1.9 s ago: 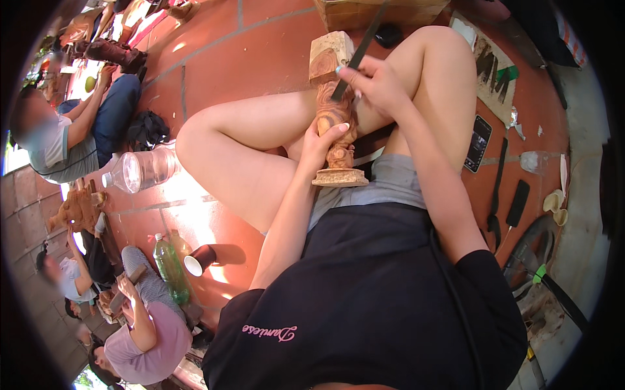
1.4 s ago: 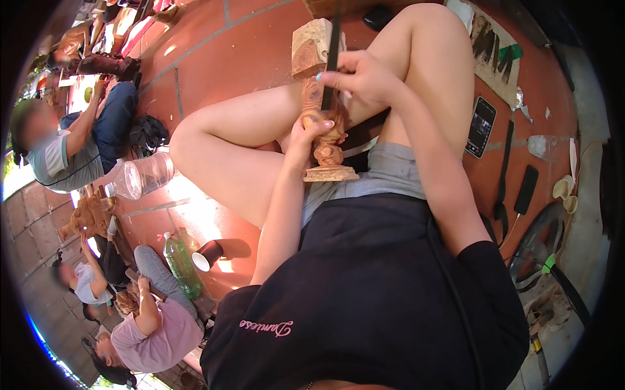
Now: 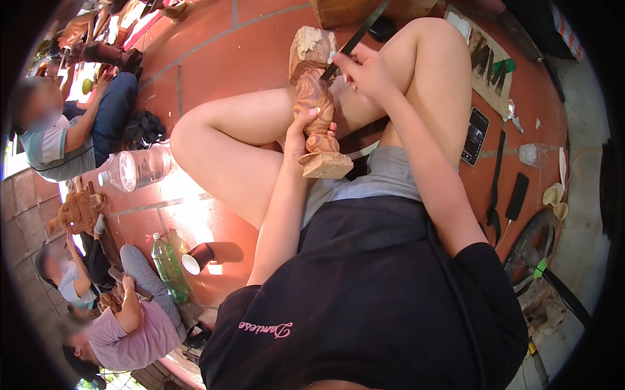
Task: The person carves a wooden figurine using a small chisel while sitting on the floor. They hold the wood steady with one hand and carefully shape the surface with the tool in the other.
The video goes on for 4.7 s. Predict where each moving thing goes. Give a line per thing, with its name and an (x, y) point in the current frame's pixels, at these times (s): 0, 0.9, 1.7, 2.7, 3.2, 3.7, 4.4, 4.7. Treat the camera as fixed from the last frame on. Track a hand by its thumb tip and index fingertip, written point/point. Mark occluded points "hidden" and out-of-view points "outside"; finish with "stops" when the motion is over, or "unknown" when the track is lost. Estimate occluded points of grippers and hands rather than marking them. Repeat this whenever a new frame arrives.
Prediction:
carved wooden figurine: (315, 101) (326, 108) (327, 109) (331, 111) (331, 112) (323, 108) (299, 132) (297, 147)
long flat metal chisel: (354, 40) (338, 47) (333, 52) (332, 59) (333, 54) (348, 32) (303, 51) (296, 55)
left hand: (313, 109)/(326, 105) (301, 97)/(331, 106) (299, 98)/(326, 105) (305, 95)/(332, 102) (305, 96)/(330, 102) (298, 97)/(323, 104) (270, 110)/(294, 114) (263, 111)/(292, 109)
right hand: (329, 60)/(332, 65) (322, 74)/(323, 74) (320, 73)/(322, 75) (318, 75)/(326, 76) (319, 73)/(324, 76) (324, 56)/(333, 60) (305, 79)/(316, 82) (302, 89)/(312, 88)

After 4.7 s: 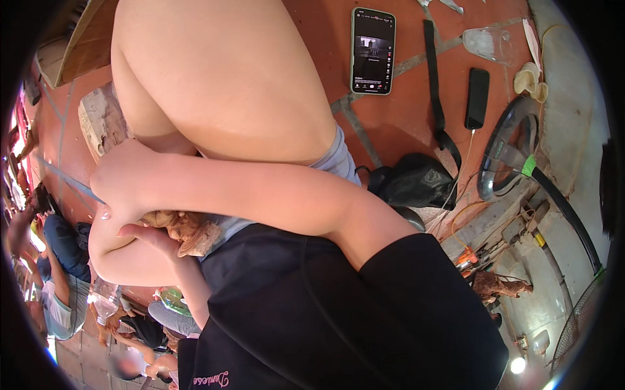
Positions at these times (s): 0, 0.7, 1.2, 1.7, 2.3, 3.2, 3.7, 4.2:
carved wooden figurine: (164, 217) (169, 228) (169, 178) (155, 181) (156, 178) (154, 178) (161, 175) (161, 173)
long flat metal chisel: (82, 188) (73, 163) (100, 173) (103, 155) (99, 146) (98, 142) (106, 163) (100, 157)
left hand: (116, 233)/(138, 181) (117, 231)/(134, 196) (126, 202)/(150, 166) (121, 202)/(147, 158) (130, 194)/(150, 157) (131, 189)/(161, 162) (134, 182)/(151, 153) (130, 184)/(149, 152)
right hand: (112, 207)/(119, 186) (111, 203)/(115, 183) (105, 198)/(117, 176) (107, 179)/(119, 168) (101, 168)/(104, 160) (107, 173)/(112, 163) (114, 183)/(120, 171) (107, 178)/(114, 169)

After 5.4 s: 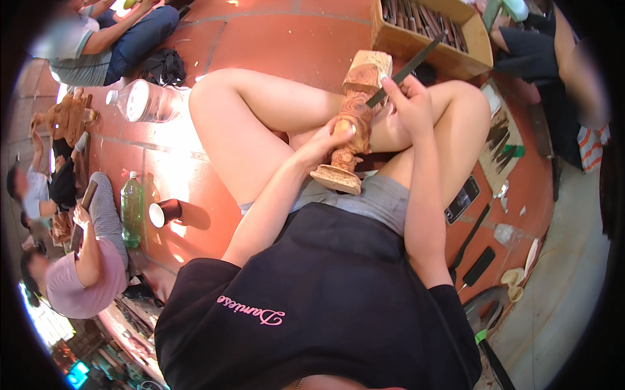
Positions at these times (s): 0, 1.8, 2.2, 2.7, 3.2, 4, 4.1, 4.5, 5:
long flat metal chisel: (406, 70) (426, 124) (399, 149) (406, 149) (406, 149) (395, 173) (392, 178) (388, 177) (379, 177)
left hand: (350, 126)/(358, 117) (364, 161)/(347, 106) (364, 164)/(349, 113) (364, 158)/(351, 109) (363, 151)/(350, 106) (365, 154)/(349, 109) (364, 150)/(346, 107) (365, 151)/(345, 103) (367, 157)/(349, 110)
right hand: (378, 82)/(376, 82) (397, 117)/(397, 112) (379, 131)/(381, 120) (384, 134)/(383, 122) (377, 135)/(377, 126) (374, 150)/(374, 140) (373, 156)/(372, 146) (372, 155)/(372, 144) (369, 157)/(369, 152)

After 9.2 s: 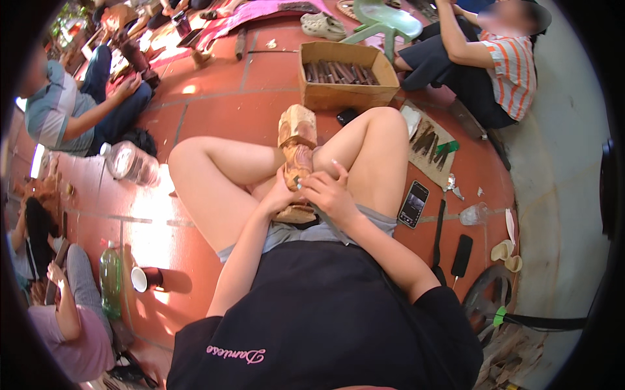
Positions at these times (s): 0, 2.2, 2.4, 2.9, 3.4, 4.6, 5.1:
long flat metal chisel: (323, 214) (338, 209) (344, 199) (342, 198) (350, 199) (336, 195) (333, 195)
left hand: (309, 195)/(288, 162) (307, 196)/(290, 165) (307, 194)/(291, 165) (306, 196)/(289, 164) (308, 193)/(292, 163) (295, 188)/(295, 170) (293, 188)/(294, 174)
right hand: (308, 195)/(305, 192) (316, 189)/(316, 186) (318, 185)/(318, 181) (318, 182)/(318, 177) (318, 184)/(319, 180) (310, 186)/(312, 181) (310, 189)/(311, 185)

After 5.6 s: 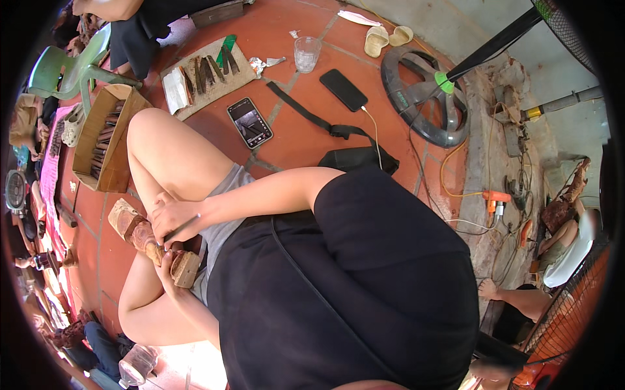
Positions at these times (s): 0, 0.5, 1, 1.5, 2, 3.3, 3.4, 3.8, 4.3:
long flat metal chisel: (180, 229) (168, 225) (172, 209) (171, 208) (181, 216) (187, 228) (191, 227) (191, 238) (196, 239)
right hand: (169, 250)/(167, 245) (167, 247)/(163, 244) (160, 237)/(155, 233) (161, 235)/(158, 233) (168, 238)/(163, 236) (169, 242)/(166, 240) (175, 242)/(171, 242) (171, 245)/(168, 246) (177, 245)/(171, 246)

